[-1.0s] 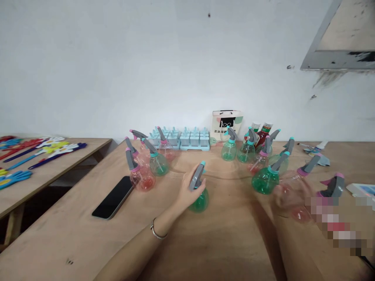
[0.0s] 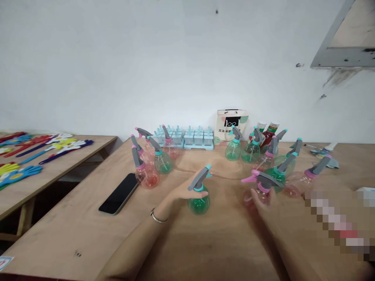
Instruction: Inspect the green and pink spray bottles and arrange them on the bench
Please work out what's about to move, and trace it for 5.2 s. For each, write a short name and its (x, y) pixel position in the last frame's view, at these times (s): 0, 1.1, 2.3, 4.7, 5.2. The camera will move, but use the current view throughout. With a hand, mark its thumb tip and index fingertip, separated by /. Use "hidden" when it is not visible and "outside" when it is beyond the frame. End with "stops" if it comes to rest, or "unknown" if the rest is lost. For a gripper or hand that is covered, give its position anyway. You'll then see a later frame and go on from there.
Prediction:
green spray bottle: (199, 199) (201, 218) (203, 218) (129, 195) (129, 195)
pink spray bottle: hidden (240, 177) (240, 177) (204, 183) (204, 184)
left hand: (207, 193)/(212, 169) (207, 191)/(216, 188) (216, 196)/(216, 186) (211, 184)/(197, 163) (213, 181)/(201, 162)

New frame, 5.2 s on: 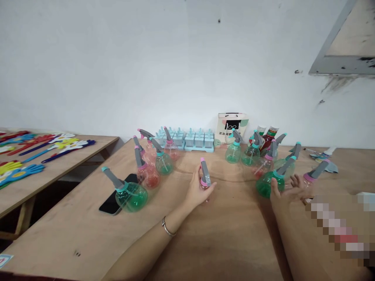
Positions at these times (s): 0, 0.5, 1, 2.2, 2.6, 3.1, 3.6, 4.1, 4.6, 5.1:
pink spray bottle: (204, 186) (205, 194) (209, 212) (208, 222) (207, 209) (187, 167) (186, 151) (185, 150) (186, 147) (186, 147)
green spray bottle: (272, 183) (239, 185) (237, 186) (238, 186) (238, 185) (238, 185) (232, 188) (226, 192) (215, 191) (200, 200)
left hand: (214, 183)/(202, 164) (205, 174)/(210, 165) (208, 183)/(216, 181) (210, 195)/(217, 191) (212, 185)/(214, 178) (197, 169)/(184, 154) (194, 154)/(182, 146) (190, 154)/(184, 148) (225, 193)/(213, 163) (212, 190)/(214, 178)
right hand: (269, 178)/(294, 174) (238, 184)/(243, 175) (236, 185)/(240, 176) (237, 185)/(241, 176) (237, 185)/(241, 176) (237, 185)/(241, 176) (231, 189)/(234, 178) (226, 195)/(227, 180) (219, 200)/(221, 180) (219, 201)/(214, 186)

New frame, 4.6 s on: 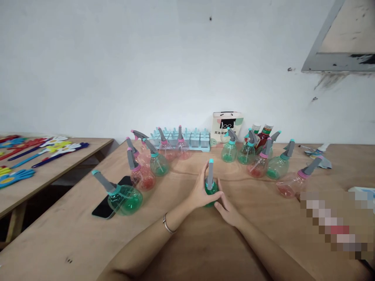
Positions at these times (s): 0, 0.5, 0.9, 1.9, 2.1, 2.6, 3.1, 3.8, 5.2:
green spray bottle: (210, 190) (194, 201) (189, 210) (194, 218) (193, 219) (195, 217) (194, 211) (180, 166) (180, 161)
pink spray bottle: (259, 165) (259, 165) (259, 167) (248, 170) (242, 172) (241, 173) (240, 173) (238, 173) (201, 193)
left hand: (220, 192)/(208, 163) (206, 190)/(209, 178) (198, 186)/(209, 179) (208, 192)/(210, 189) (209, 193)/(213, 187) (208, 189)/(211, 183) (207, 187)/(207, 181) (186, 168)/(173, 156) (205, 181)/(198, 163)
right hand: (214, 200)/(216, 180) (214, 200)/(210, 186) (247, 169)/(264, 165) (238, 176)/(253, 169) (235, 178)/(249, 171) (234, 180)/(247, 171) stops

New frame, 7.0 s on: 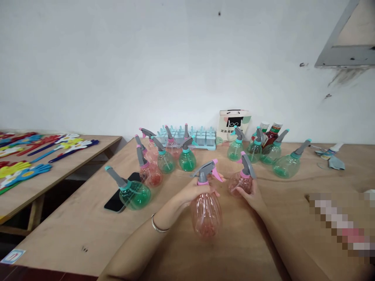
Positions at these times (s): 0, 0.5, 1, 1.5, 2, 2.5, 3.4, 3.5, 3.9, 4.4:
pink spray bottle: (206, 211) (210, 211) (211, 214) (199, 191) (181, 174) stops
pink spray bottle: (241, 183) (241, 183) (241, 183) (241, 183) (242, 184) (238, 184) (204, 197) (205, 200) (205, 199) (207, 211)
pale green spray bottle: (287, 165) (287, 165) (287, 165) (287, 165) (287, 165) (287, 165) (287, 165) (287, 165) (286, 166) (244, 179)
left hand: (218, 191)/(219, 182) (221, 188)/(221, 180) (224, 194)/(226, 186) (209, 178)/(210, 169) (187, 164)/(176, 152) (198, 186)/(184, 177) (212, 187)/(217, 172) (214, 190)/(218, 175) (212, 192)/(218, 174) (210, 195)/(218, 186)
right hand: (236, 187)/(242, 175) (237, 187)/(242, 175) (237, 187)/(243, 175) (237, 187)/(243, 174) (237, 187)/(243, 174) (235, 188)/(242, 173) (279, 170)/(305, 172) (281, 167)/(310, 173) (273, 166)/(297, 169) (239, 187)/(248, 177)

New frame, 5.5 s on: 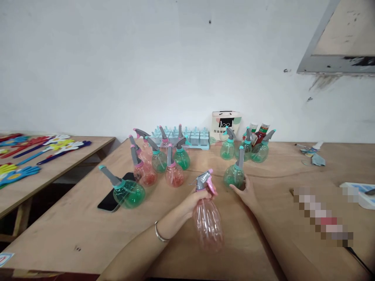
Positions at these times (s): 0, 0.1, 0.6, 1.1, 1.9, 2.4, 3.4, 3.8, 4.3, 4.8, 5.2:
pink spray bottle: (207, 219) (208, 218) (207, 215) (207, 214) (152, 196) (156, 193) stops
pale green spray bottle: (234, 177) (234, 177) (234, 176) (235, 176) (234, 176) (229, 181) (210, 205) (204, 217) (202, 224) stops
left hand: (212, 197)/(213, 192) (211, 195)/(210, 191) (212, 197)/(212, 194) (212, 198)/(211, 193) (163, 180)/(139, 171) (188, 202)/(178, 193) (218, 192)/(219, 174) (209, 191)/(211, 188) (213, 202)/(217, 194) (214, 207)/(220, 199) (211, 205)/(214, 199)
right hand: (230, 184)/(238, 173) (231, 184)/(238, 173) (231, 184)/(238, 174) (230, 184)/(238, 173) (230, 184)/(238, 173) (226, 190)/(235, 177) (227, 188)/(228, 175) (226, 189)/(229, 178) (228, 180)/(233, 170) (221, 153)/(234, 146) (222, 153)/(234, 148)

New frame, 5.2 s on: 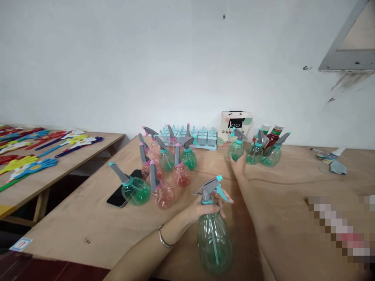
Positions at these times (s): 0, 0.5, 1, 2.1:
pale green spray bottle: (214, 236) (213, 209) (208, 157) (210, 155)
pale green spray bottle: (236, 151) (238, 162) (239, 177) (230, 180)
left hand: (220, 211)/(223, 204) (220, 192)/(218, 182) (213, 149)/(206, 139) (215, 151)/(207, 141)

